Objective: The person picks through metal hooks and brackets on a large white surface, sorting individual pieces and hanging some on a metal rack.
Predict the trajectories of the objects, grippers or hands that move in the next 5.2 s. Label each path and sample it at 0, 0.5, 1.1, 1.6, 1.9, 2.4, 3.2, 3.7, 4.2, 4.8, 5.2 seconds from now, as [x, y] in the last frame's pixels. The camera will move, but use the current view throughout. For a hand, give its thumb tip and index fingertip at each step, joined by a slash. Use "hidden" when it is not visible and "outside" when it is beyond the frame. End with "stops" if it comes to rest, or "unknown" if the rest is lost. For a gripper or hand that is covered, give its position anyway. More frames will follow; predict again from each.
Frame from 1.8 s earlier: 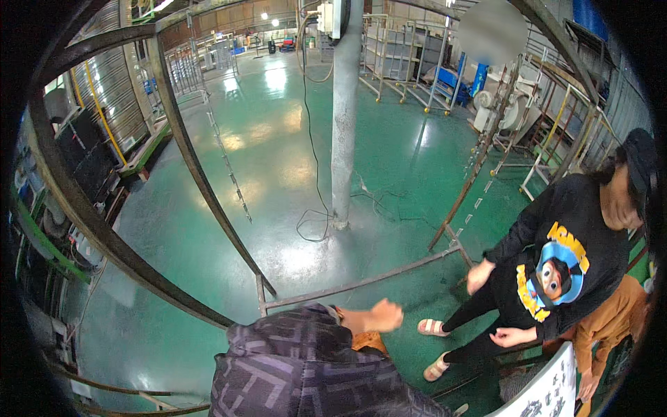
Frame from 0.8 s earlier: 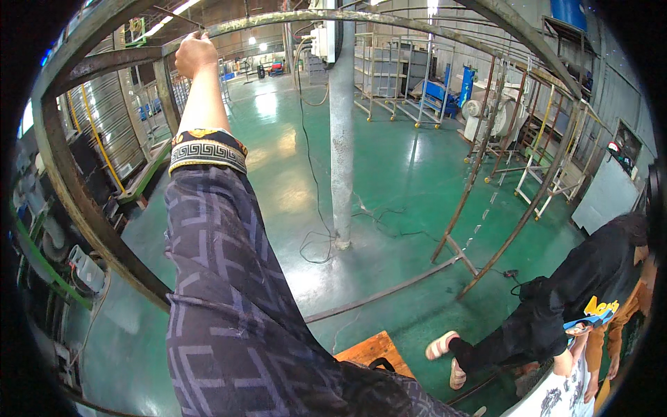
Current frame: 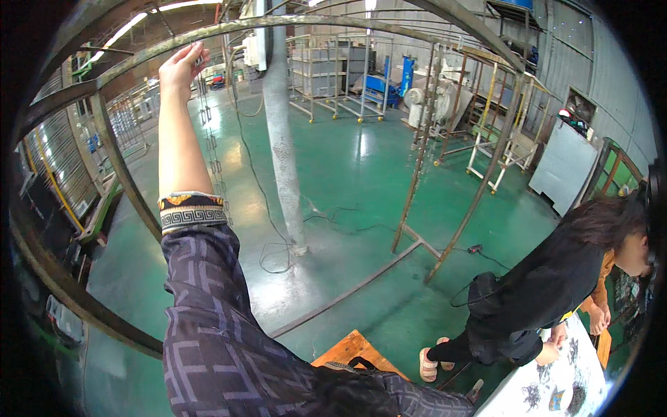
long chain of hooks and brackets: [212, 146] [283, 150] [379, 143] [424, 130] [436, 130] [425, 149] [437, 161] [437, 161] [433, 176] [434, 178] [423, 178]
left hand: [199, 44]/[200, 44] [282, 53]/[287, 49] [398, 42]/[402, 42] [441, 28]/[445, 29] [450, 25]/[455, 27] [447, 26]/[451, 24] [420, 78]/[419, 76] [391, 248]/[392, 240] [406, 251]/[408, 249] [417, 259]/[413, 256] [394, 247]/[385, 238]

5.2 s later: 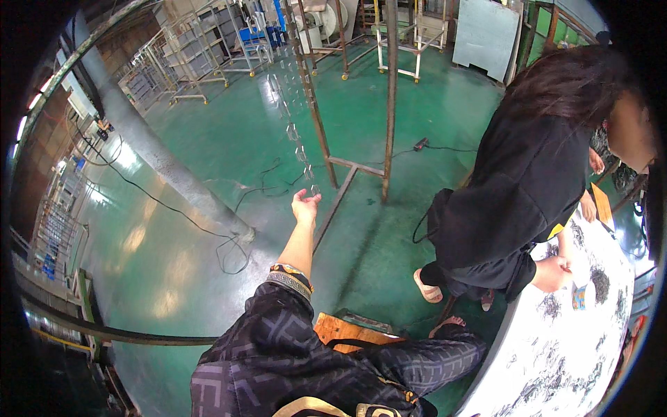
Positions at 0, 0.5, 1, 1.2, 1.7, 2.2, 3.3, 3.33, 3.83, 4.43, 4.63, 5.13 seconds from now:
wire hook with attached bracket: hidden hidden [328, 180] [333, 184] [337, 202] [396, 275] outside outside outside outside outside outside
left hand: [318, 197]/[304, 191] [324, 197]/[313, 182] [338, 194]/[331, 190] [343, 194]/[339, 190] [333, 195]/[334, 193] [395, 271]/[395, 269] outside outside outside outside outside outside
right hand: outside/[480, 414] outside/[480, 416] outside/[480, 416] outside/[479, 416] outside/[479, 416] outside outside outside outside outside stops

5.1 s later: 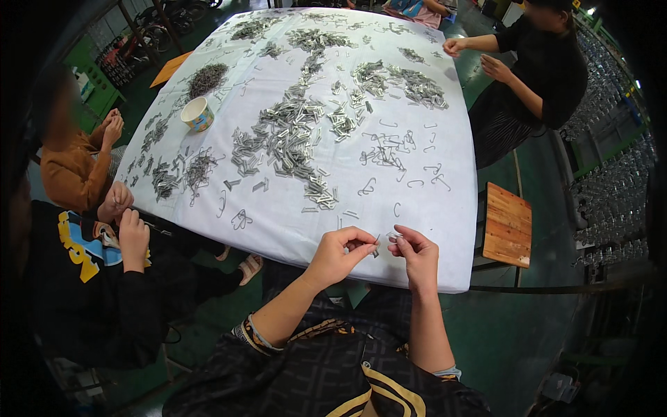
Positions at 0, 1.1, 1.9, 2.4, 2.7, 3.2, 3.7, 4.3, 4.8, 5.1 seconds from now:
wire hook with attached bracket: [375, 249] [382, 253] [438, 251] [454, 254] [460, 257] [467, 259] [421, 252] [455, 263] [449, 255] [441, 253]
flat metal bracket: [393, 237] [392, 234] [453, 242] [471, 244] [479, 247] [486, 249] [438, 238] [471, 253] [465, 244] [456, 241]
curved wire hook: [396, 208] [396, 208] [396, 208] [430, 248] [428, 251] [424, 256] stops
tangled bunch of wire hooks: [381, 155] [381, 155] [381, 155] [381, 155] [381, 155] [381, 155] [381, 155] [388, 156] [391, 227] [391, 228]
left hand: [372, 249]/[374, 243] [382, 248]/[382, 244] [363, 196]/[361, 194] [418, 251]/[421, 245] [415, 255]/[420, 246] [396, 206]/[397, 201] [365, 188]/[364, 188] [386, 164]/[385, 147] [372, 211]/[377, 202] [365, 214]/[364, 213]
right hand: [398, 239]/[395, 229] [393, 239]/[394, 235] [450, 246]/[453, 242] [470, 249]/[473, 246] [477, 253]/[480, 249] [484, 255]/[486, 252] [437, 244]/[440, 240] [470, 257]/[473, 255] [463, 249]/[466, 247] [454, 246]/[457, 243]

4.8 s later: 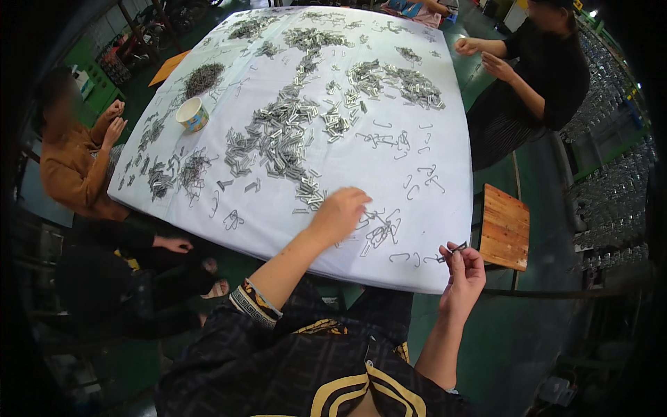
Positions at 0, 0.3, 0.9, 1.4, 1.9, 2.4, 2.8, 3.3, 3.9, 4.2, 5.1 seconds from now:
wire hook with attached bracket: [442, 259] [433, 257] [427, 256] [426, 254] [399, 256] [396, 258] [383, 260] [367, 262] hidden hidden hidden
flat metal bracket: [459, 248] [449, 245] [443, 243] [442, 241] [413, 242] [407, 245] [392, 248] [372, 255] hidden hidden hidden
curved wire hook: hidden hidden hidden hidden [353, 203] [365, 208] [377, 212] [374, 245] [351, 274] [349, 280] [352, 280]
flat metal bracket: hidden hidden hidden hidden hidden hidden hidden hidden [346, 242] [354, 246] [344, 277]
left hand: [364, 212]/[370, 203] [357, 215]/[357, 214] [373, 233]/[370, 231] [372, 216]/[370, 215] [349, 198]/[349, 195] [350, 199]/[348, 198] [369, 218]/[367, 217] [365, 250]/[367, 245] [341, 276]/[348, 271] [339, 283]/[343, 278] [347, 287]/[345, 281]
right hand: [456, 253]/[459, 251] [447, 250]/[450, 246] [441, 248]/[445, 246] [442, 247]/[443, 245] [412, 247]/[414, 243] [406, 250]/[409, 246] [390, 254]/[392, 249] [373, 261]/[374, 255] [378, 256]/[386, 253] [363, 252]/[371, 248] [360, 278]/[360, 273]

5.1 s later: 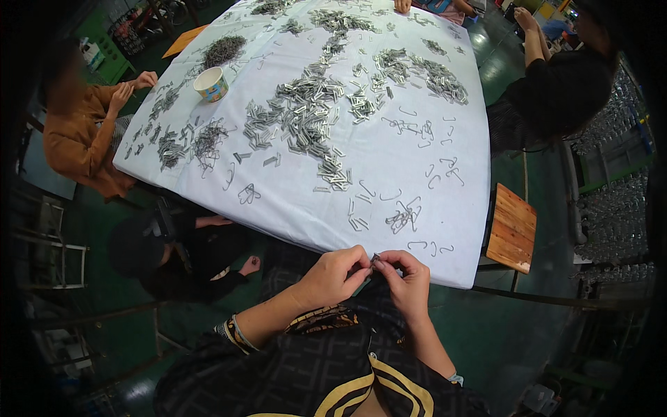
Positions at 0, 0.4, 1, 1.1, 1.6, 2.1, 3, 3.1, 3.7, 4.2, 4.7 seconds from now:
flat metal bracket: [376, 259] [381, 272] [386, 279] [389, 280] [400, 289] [384, 277] [372, 265] [371, 267] hidden hidden hidden
flat metal bracket: hidden hidden hidden hidden hidden hidden [364, 224] [364, 224] [364, 224] [365, 224] [371, 255]
left hand: [366, 272]/[364, 266] [365, 272]/[366, 267] [387, 201]/[386, 199] [394, 207]/[392, 205] [435, 241]/[435, 241] [364, 196]/[362, 194] [360, 261]/[364, 258] [360, 263]/[365, 259] [357, 270]/[360, 266] [348, 267]/[354, 264] [361, 268]/[359, 263]
right hand: [379, 263]/[379, 258] [382, 276]/[383, 271] [378, 283]/[380, 277] [378, 283]/[380, 278] [386, 292]/[388, 287] [378, 282]/[380, 276] [368, 268]/[369, 263] [367, 270]/[369, 266] [370, 269]/[372, 260] [365, 227]/[368, 221] [375, 257]/[374, 253]

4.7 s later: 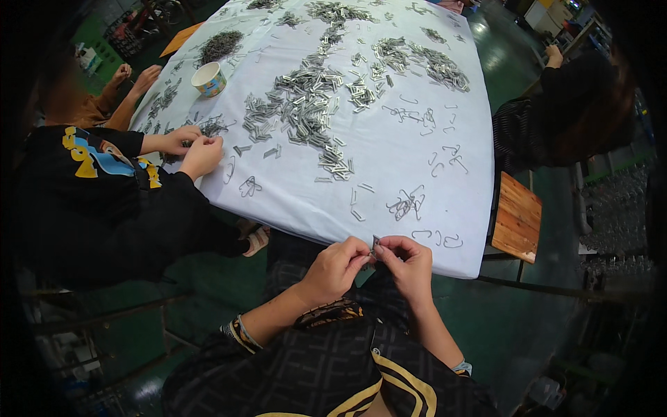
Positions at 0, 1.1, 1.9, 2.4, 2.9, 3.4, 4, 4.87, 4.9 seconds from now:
flat metal bracket: [375, 244] [382, 269] [378, 266] [377, 266] [374, 268] hidden hidden hidden hidden
curved wire hook: hidden hidden [378, 196] [374, 258] [372, 262] [372, 265] [375, 258] hidden hidden
flat metal bracket: [357, 216] [357, 216] [357, 216] [357, 216] [357, 216] [360, 215] [378, 248] [382, 268] [381, 269]
left hand: [365, 258]/[363, 253] [391, 208]/[391, 206] [366, 204]/[369, 199] [369, 264]/[371, 260] [364, 266]/[368, 263] [364, 271]/[365, 266] [370, 261]/[368, 256] [396, 208]/[393, 206] [395, 207]/[392, 205]
right hand: [379, 247]/[378, 243] [384, 274]/[386, 267] [380, 272]/[382, 266] [379, 271]/[381, 265] [380, 268]/[383, 264] [359, 220]/[364, 210] [382, 251]/[379, 248] [385, 271]/[386, 268] [384, 272]/[385, 269]

